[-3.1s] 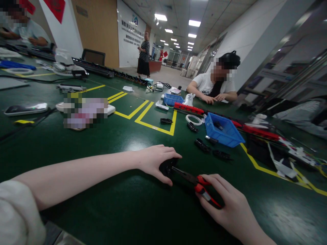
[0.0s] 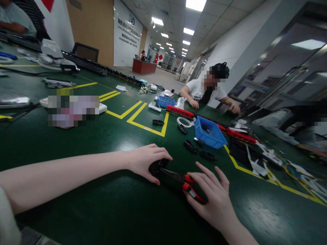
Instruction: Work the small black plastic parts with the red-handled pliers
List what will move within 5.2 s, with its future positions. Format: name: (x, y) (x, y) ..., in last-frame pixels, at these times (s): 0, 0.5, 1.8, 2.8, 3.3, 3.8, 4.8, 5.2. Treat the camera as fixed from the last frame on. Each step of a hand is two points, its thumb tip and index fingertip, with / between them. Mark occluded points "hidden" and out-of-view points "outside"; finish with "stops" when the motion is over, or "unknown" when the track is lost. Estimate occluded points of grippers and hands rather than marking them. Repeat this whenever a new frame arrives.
red-handled pliers: (186, 183) (186, 183) (186, 184) (188, 177) (190, 176) (177, 159) (176, 163) (175, 163)
left hand: (158, 185)/(172, 159) (160, 187)/(171, 165) (158, 189)/(172, 164) (161, 180)/(163, 165) (161, 181)/(166, 163) (162, 179)/(171, 153) (162, 180)/(171, 157) (162, 179)/(171, 156)
right hand: (190, 189)/(187, 175) (190, 189)/(188, 176) (189, 189)/(187, 176) (190, 182)/(191, 167) (195, 178)/(187, 168) (182, 158)/(176, 153) (176, 162)/(177, 161) (176, 162)/(177, 160)

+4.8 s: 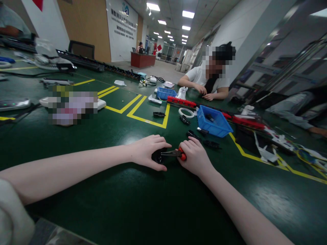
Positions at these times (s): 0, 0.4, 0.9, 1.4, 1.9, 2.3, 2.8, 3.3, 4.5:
left hand: (165, 170)/(173, 147) (165, 169)/(173, 146) (166, 167)/(173, 146) (165, 167)/(173, 146) (165, 168)/(173, 145) (165, 166)/(172, 145) (165, 164)/(170, 146) (165, 165)/(176, 141) (166, 166)/(172, 145)

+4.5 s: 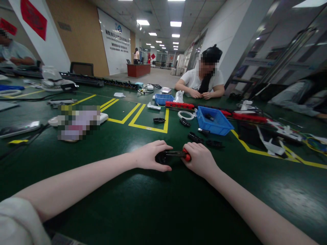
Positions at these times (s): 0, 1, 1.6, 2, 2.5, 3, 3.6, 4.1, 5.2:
red-handled pliers: (183, 155) (183, 156) (189, 151) (191, 149) (189, 152) (184, 152) (183, 155) stops
left hand: (170, 171)/(175, 149) (171, 169)/(174, 151) (172, 168)/(176, 147) (169, 165)/(176, 146) (168, 166)/(170, 157) (167, 164)/(175, 157) (166, 161)/(175, 156) (167, 161)/(174, 158) (169, 165)/(171, 158)
right hand: (184, 156)/(185, 154) (183, 156)/(185, 156) (190, 154)/(188, 149) (191, 150)/(188, 143) (182, 153)/(189, 150) (189, 145)/(189, 151) (186, 149)/(188, 153) (188, 149)/(191, 153) (190, 149)/(192, 156)

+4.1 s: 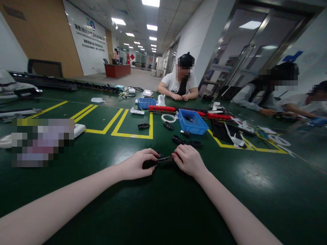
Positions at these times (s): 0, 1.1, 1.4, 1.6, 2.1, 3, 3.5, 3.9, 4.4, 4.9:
left hand: (154, 169)/(161, 164) (157, 172)/(158, 164) (159, 177)/(160, 155) (163, 177)/(161, 153) (162, 180)/(160, 157) (160, 175)/(159, 154) (160, 176)/(157, 155) (160, 177)/(157, 156) (160, 179)/(158, 159) (160, 178)/(156, 161)

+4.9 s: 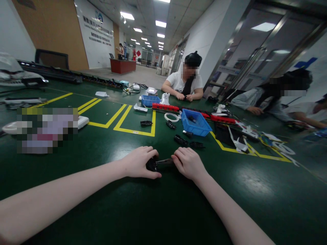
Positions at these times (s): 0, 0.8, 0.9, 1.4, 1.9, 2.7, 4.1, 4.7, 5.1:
red-handled pliers: (170, 161) (172, 161) (172, 161) (173, 161) (174, 159) (176, 156) (175, 157) (174, 158) (172, 159)
small black plastic part: (152, 164) (152, 164) (152, 164) (152, 164) (151, 157) (151, 155) (151, 155) (152, 156) (149, 157)
left hand: (160, 176)/(157, 159) (161, 175)/(158, 158) (161, 175)/(158, 158) (160, 174)/(158, 158) (161, 167)/(159, 151) (158, 166)/(159, 144) (158, 163)/(161, 145) (159, 167)/(162, 147) (156, 171)/(160, 147)
right hand: (172, 154)/(175, 160) (170, 163)/(172, 158) (169, 163)/(172, 157) (166, 168)/(168, 153) (173, 164)/(174, 153) (174, 160)/(179, 149) (173, 163)/(177, 153) (172, 163)/(175, 153) (174, 163)/(172, 152)

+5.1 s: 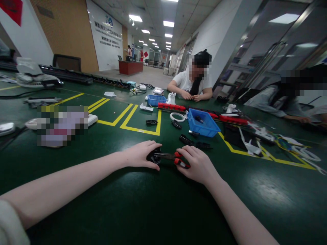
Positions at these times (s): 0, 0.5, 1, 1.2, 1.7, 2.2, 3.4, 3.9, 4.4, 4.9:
left hand: (159, 170)/(165, 146) (160, 166)/(164, 145) (159, 167)/(163, 148) (159, 167)/(163, 148) (160, 165)/(162, 148) stops

